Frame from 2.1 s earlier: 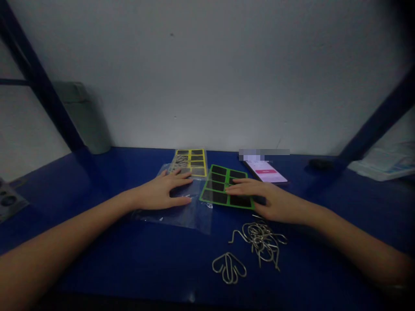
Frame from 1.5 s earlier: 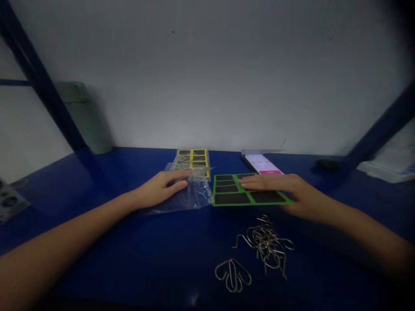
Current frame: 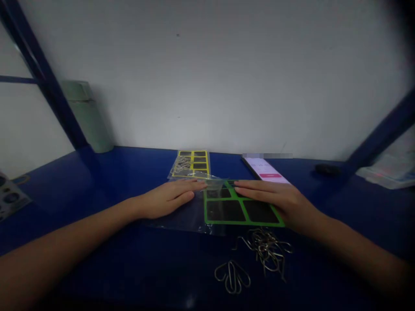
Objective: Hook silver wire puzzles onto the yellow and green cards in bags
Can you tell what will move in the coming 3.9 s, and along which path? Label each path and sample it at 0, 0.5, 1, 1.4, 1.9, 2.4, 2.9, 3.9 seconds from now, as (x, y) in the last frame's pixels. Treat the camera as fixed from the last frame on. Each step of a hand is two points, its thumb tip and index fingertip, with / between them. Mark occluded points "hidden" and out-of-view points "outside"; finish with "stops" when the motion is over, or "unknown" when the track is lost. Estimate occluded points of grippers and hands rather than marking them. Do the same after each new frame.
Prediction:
green card with black panels: (239, 201) (223, 207) (212, 209) (201, 211) (198, 210) (198, 209) (197, 205) (195, 200)
clear plastic bag: (190, 206) (191, 205) (199, 207) (201, 210) (202, 211) (202, 209) (203, 205) (202, 200)
heart-shaped silver wire puzzle: (232, 276) (232, 276) (232, 276) (232, 276) (232, 276) (232, 276) (232, 276) (226, 233)
left hand: (195, 196)/(207, 187) (198, 196)/(211, 188) (201, 198)/(213, 190) (203, 201)/(215, 192) (206, 204)/(216, 188) (201, 214)/(206, 184) (200, 206)/(206, 184) (198, 197)/(203, 181)
right hand: (255, 204)/(237, 192) (247, 212)/(226, 203) (242, 214)/(223, 212) (239, 216)/(219, 215) (233, 221)/(217, 218) (235, 220)/(220, 215) (245, 211)/(230, 209) (237, 238)/(230, 240)

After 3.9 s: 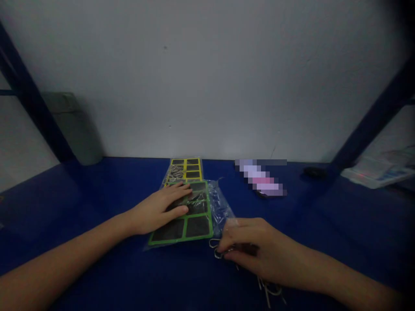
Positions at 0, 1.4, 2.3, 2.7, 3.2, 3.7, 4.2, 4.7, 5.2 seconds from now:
small bent silver wire puzzle: hidden hidden (245, 234) (226, 220) hidden hidden hidden hidden hidden
hooked silver wire puzzle: hidden hidden hidden hidden hidden (247, 222) (241, 198) (231, 209) (206, 217)
right hand: (229, 254)/(223, 257) (236, 254)/(223, 239) (245, 225)/(228, 224) (235, 215)/(222, 218) (246, 217)/(236, 211) (252, 227)/(237, 217) (248, 198)/(243, 192) (237, 199)/(238, 198) (230, 223)/(209, 214)

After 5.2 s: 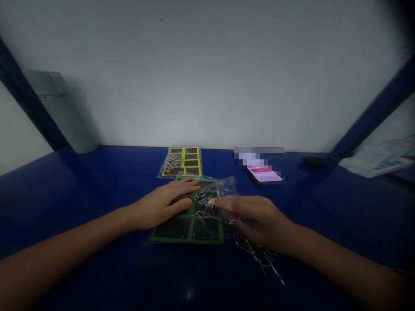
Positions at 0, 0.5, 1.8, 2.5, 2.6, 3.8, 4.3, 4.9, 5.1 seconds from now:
twisted silver wire puzzle: hidden (244, 220) (208, 210) hidden hidden hidden hidden hidden hidden
looped silver wire puzzle: hidden hidden hidden hidden hidden (251, 242) (249, 236) (243, 208) (239, 203)
left hand: (192, 202)/(202, 188) (187, 196)/(195, 184) (190, 199)/(201, 190) stops
right hand: (232, 215)/(212, 206) (253, 223)/(236, 215) (226, 218)/(215, 220) (239, 213)/(224, 219) (238, 210)/(221, 216) (240, 213)/(221, 209) (249, 218)/(231, 212) (247, 200)/(231, 196) (243, 197)/(234, 191)

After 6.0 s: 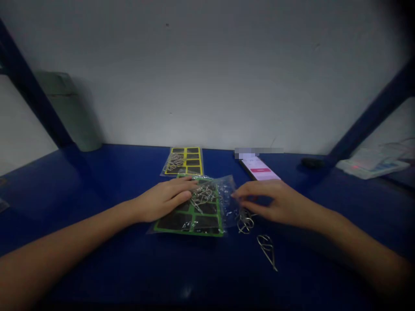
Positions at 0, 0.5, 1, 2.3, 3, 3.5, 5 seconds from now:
ring-shaped silver wire puzzle: (245, 225) (245, 225) (245, 225) (241, 199) (217, 196) hidden hidden
long pointed silver wire puzzle: (267, 250) (267, 250) (267, 250) (267, 250) (267, 250) (267, 250) (258, 236)
right hand: (246, 206)/(232, 201) (246, 209)/(232, 201) (246, 210)/(229, 198) (246, 195)/(235, 193) (236, 203)/(224, 200) (251, 220)/(235, 210) (252, 232)/(238, 225)

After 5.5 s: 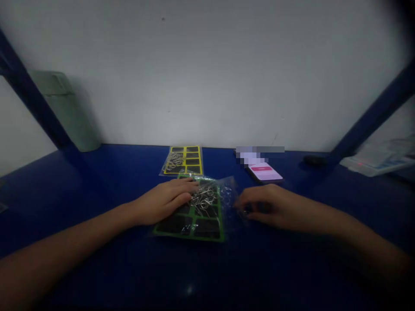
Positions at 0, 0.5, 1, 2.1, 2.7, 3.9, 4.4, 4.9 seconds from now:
clear plastic bag: (200, 208) (200, 207) (200, 207) (200, 217) (200, 215) (203, 218) (204, 214) (204, 211)
left hand: (191, 197)/(202, 189) (191, 194)/(202, 188) (191, 195)/(202, 188) (201, 219)/(207, 192) (200, 215)/(207, 192) (201, 218)/(210, 196) (200, 211)/(207, 191) (199, 208)/(206, 190)
right hand: (251, 219)/(236, 214) (243, 203)/(231, 207) (245, 202)/(233, 203) (240, 204)/(230, 202) (240, 201)/(228, 197) (236, 177)/(234, 166) (239, 186)/(234, 165) (229, 205)/(230, 163)

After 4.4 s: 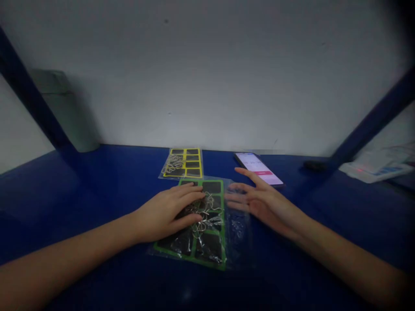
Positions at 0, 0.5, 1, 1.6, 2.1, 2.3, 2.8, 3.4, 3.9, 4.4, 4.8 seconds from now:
left hand: (200, 219)/(207, 197) (199, 215)/(206, 196) (198, 210)/(205, 194) (199, 214)/(207, 196) (202, 219)/(209, 196) (203, 221)/(209, 197) (202, 219)/(209, 194) (203, 219)/(210, 196) (204, 220)/(209, 196) (190, 190)/(196, 183) (175, 178)/(178, 172)
right hand: (240, 193)/(235, 170) (230, 213)/(231, 168) (231, 197)/(233, 172) (234, 209)/(225, 203) (235, 222)/(229, 219) (233, 220)/(224, 216) (231, 219)/(220, 208) (225, 217)/(218, 198) (228, 224)/(216, 208) (227, 228)/(208, 223) (234, 229)/(211, 218)

